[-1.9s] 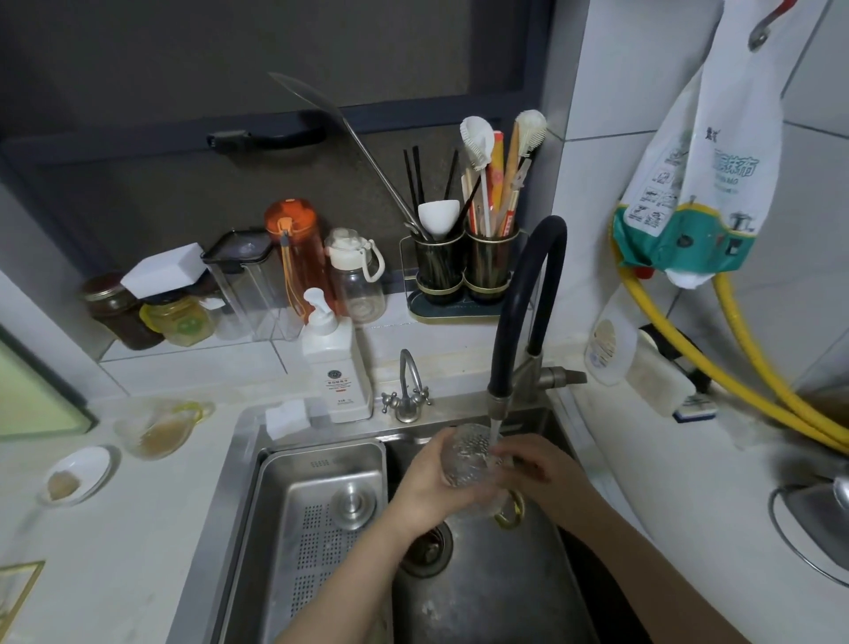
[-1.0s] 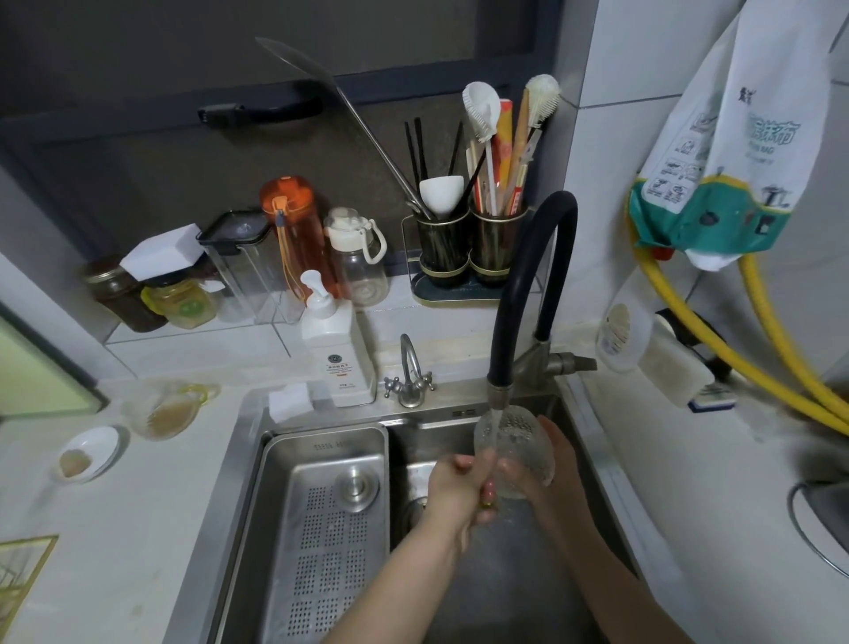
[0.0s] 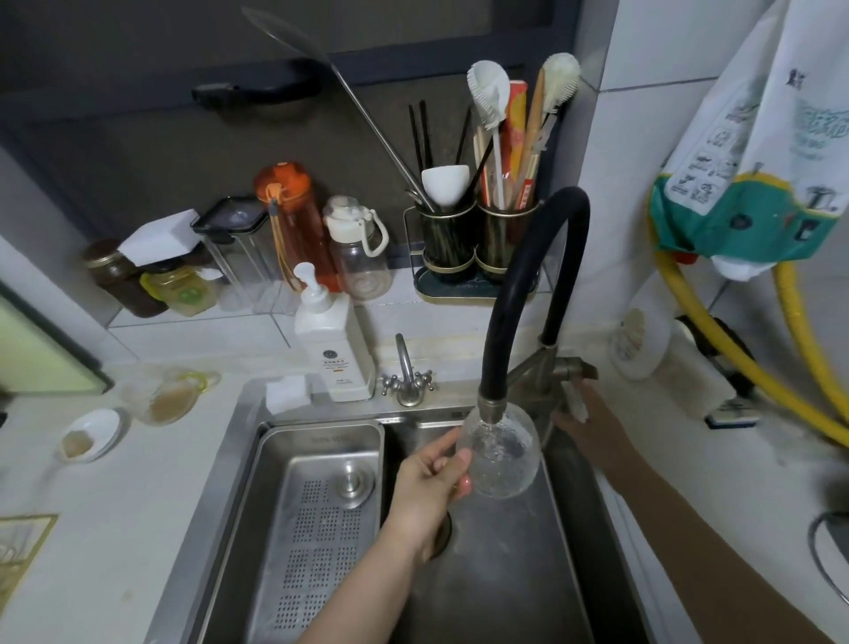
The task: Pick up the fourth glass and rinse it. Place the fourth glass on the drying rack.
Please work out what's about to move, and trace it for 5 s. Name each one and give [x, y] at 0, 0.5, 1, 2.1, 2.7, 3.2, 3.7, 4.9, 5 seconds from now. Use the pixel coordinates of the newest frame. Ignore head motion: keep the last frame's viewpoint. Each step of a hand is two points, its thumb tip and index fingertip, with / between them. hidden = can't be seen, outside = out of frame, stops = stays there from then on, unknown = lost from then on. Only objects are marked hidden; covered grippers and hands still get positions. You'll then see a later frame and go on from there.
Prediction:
textured glass cup with yellow handle: [497, 451] [475, 484] [444, 506] [427, 541] [454, 613] outside outside outside outside
gold wire drying rack: [20, 551] [20, 551] [20, 551] [20, 551] [20, 551] [20, 551] [20, 551] outside outside
left hand: [467, 455]/[466, 429] [468, 481]/[472, 444] [436, 499]/[443, 444] [409, 575]/[396, 507] [435, 636]/[424, 559] outside/[300, 598] outside outside outside
right hand: [550, 410]/[557, 379] [490, 460]/[485, 430] [446, 462]/[461, 431] [428, 597]/[491, 477] outside/[497, 539] outside/[392, 549] outside outside outside

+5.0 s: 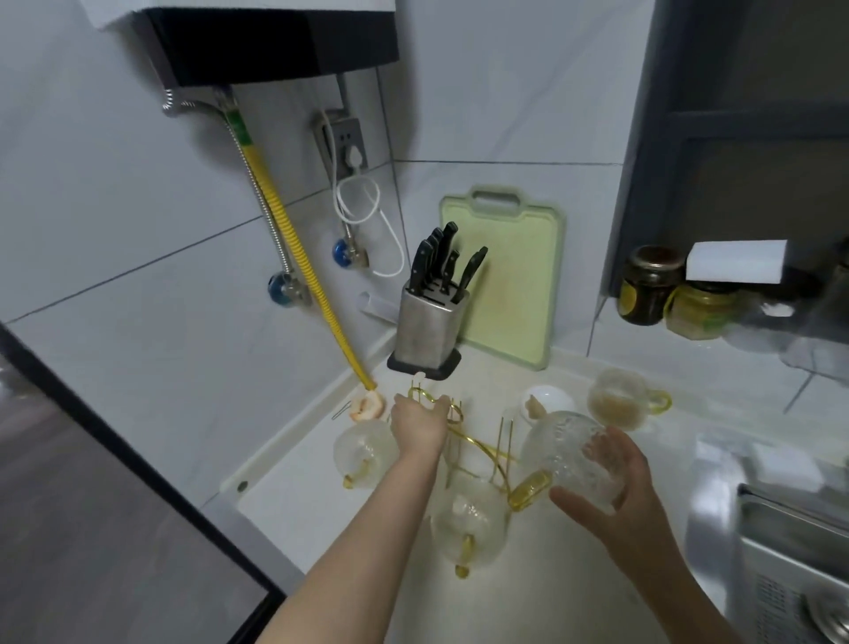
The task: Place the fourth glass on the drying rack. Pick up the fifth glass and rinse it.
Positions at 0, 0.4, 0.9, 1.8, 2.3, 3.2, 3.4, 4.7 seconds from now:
textured glass cup with yellow handle: [570, 459] [550, 445] [535, 469] [461, 449] [460, 450] [447, 452] stops
gold wire drying rack: [462, 454] [465, 464] [452, 486] [417, 450] stops
left hand: [446, 394]/[405, 399] [460, 397]/[413, 392] [445, 414]/[432, 401] [425, 407]/[446, 374] [436, 419]/[433, 409] [441, 445]/[436, 425] [473, 447]/[471, 428] [623, 414]/[598, 390]
right hand: [551, 506]/[596, 424] [516, 479]/[570, 409] [499, 504]/[551, 421] [432, 480]/[459, 403] [450, 478]/[463, 414] [483, 477]/[481, 451] [508, 475]/[505, 457] [664, 403]/[662, 384]

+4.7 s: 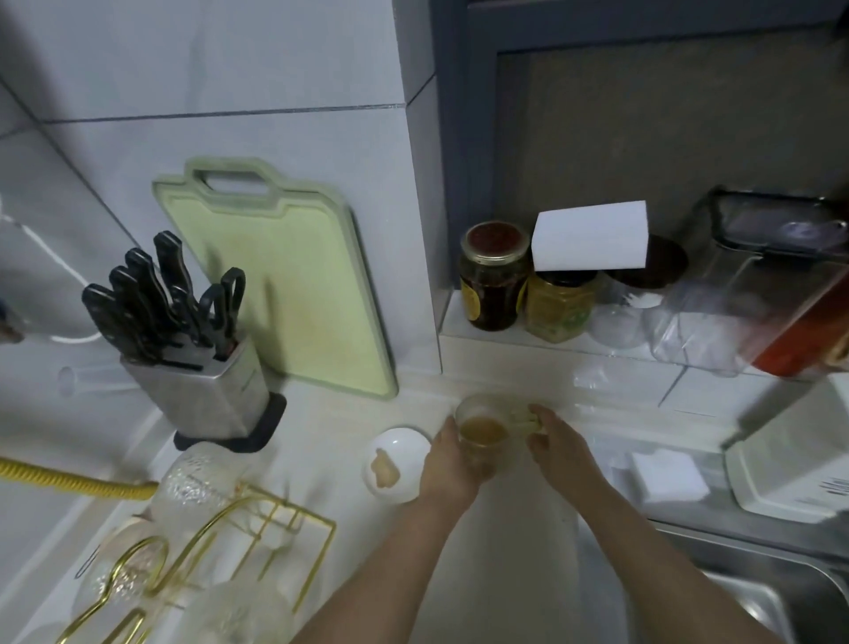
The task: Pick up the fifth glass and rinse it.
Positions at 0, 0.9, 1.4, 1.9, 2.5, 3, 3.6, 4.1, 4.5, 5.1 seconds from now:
textured glass cup with yellow handle: [487, 428] outside outside hidden hidden outside outside outside outside outside
left hand: [490, 459]/[460, 425] outside outside unknown
right hand: [535, 434]/[531, 402] outside unknown

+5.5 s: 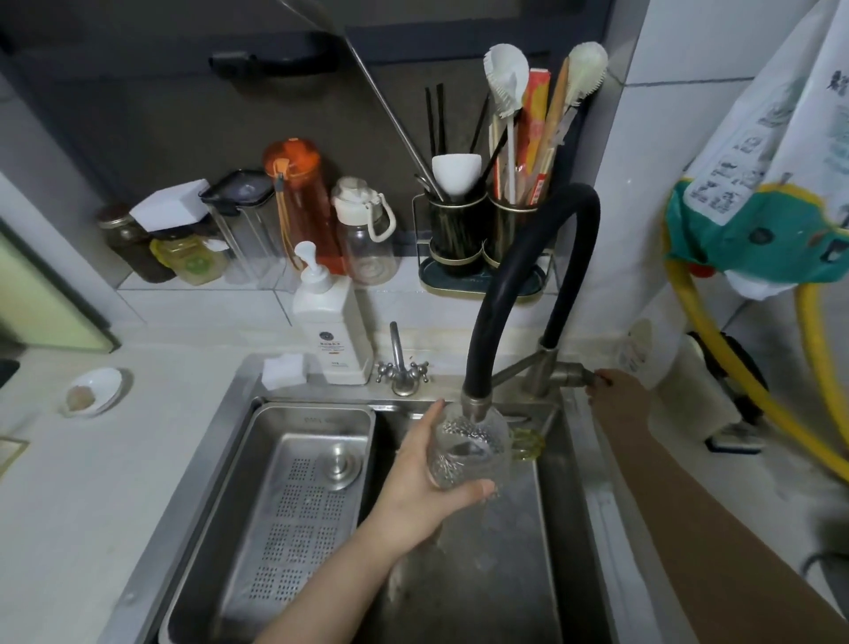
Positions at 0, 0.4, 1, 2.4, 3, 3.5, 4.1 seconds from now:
textured glass cup with yellow handle: [470, 449] [469, 453] [467, 465] [464, 468] [458, 456] [462, 452] [449, 501]
left hand: [496, 487]/[446, 398] [497, 494]/[450, 408] [482, 508]/[463, 434] [477, 432]/[451, 417] [474, 453]/[454, 410] [488, 453]/[449, 393] [449, 425]/[454, 444]
right hand: [596, 384]/[588, 397] [603, 384]/[595, 388] [515, 435]/[506, 425] [474, 463]/[472, 465] [472, 442]/[467, 446] [475, 430]/[457, 441] [433, 458]/[434, 446]

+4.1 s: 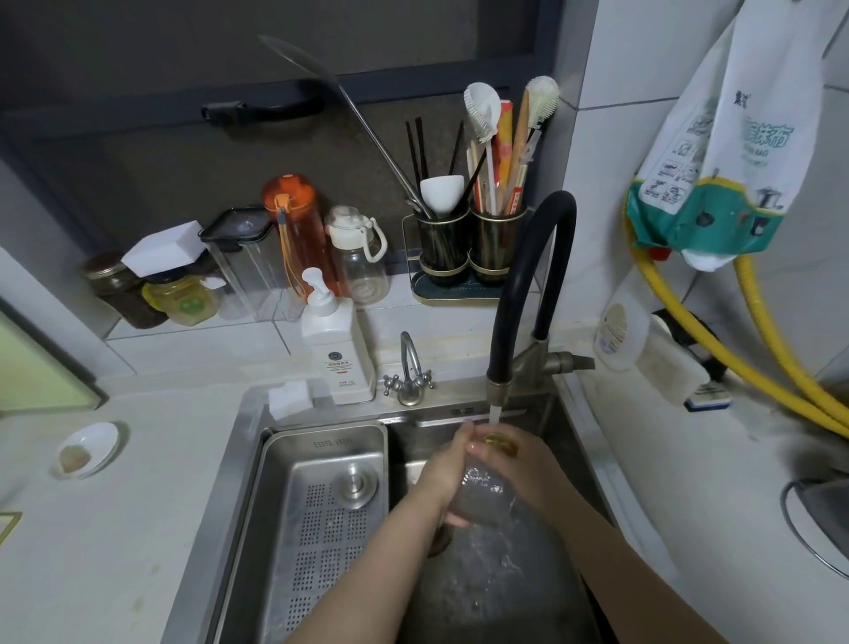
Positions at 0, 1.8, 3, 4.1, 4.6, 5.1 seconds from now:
textured glass cup with yellow handle: [483, 483] [482, 447] [471, 449] [473, 450] [477, 442] [482, 453]
left hand: [471, 415]/[474, 435] [475, 397]/[471, 399] [472, 412]/[471, 414] [467, 399]/[470, 427] [485, 414]/[466, 400] [462, 414]/[491, 446]
right hand: [465, 445]/[463, 435] [502, 424]/[482, 423] [460, 419]/[443, 431] [454, 487]/[436, 451] [468, 430]/[462, 430] [456, 446]/[447, 456]

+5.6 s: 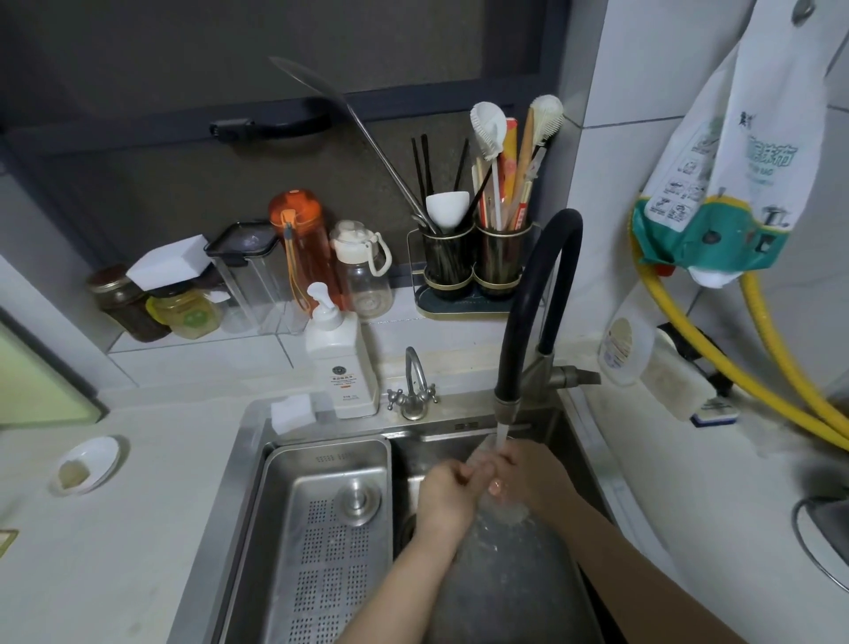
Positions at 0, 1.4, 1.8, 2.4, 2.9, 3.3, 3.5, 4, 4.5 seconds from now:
textured glass cup with yellow handle: [501, 481] [511, 448] [508, 454] [484, 526] [478, 511] [477, 538] [477, 561] [502, 595] [440, 612]
left hand: [491, 466]/[482, 487] [467, 449]/[466, 462] [464, 451]/[465, 465] [477, 562]/[480, 486] [450, 493]/[450, 483] [444, 516]/[452, 555] [451, 545]/[462, 545] [502, 600]/[450, 529] [436, 617]/[404, 572]
right hand: [484, 449]/[484, 469] [557, 400]/[585, 380] [533, 443]/[530, 407] [481, 512]/[494, 460] [479, 531]/[508, 474] [472, 535]/[511, 486] [480, 562]/[502, 542] [510, 587]/[529, 582] [443, 625]/[458, 572]

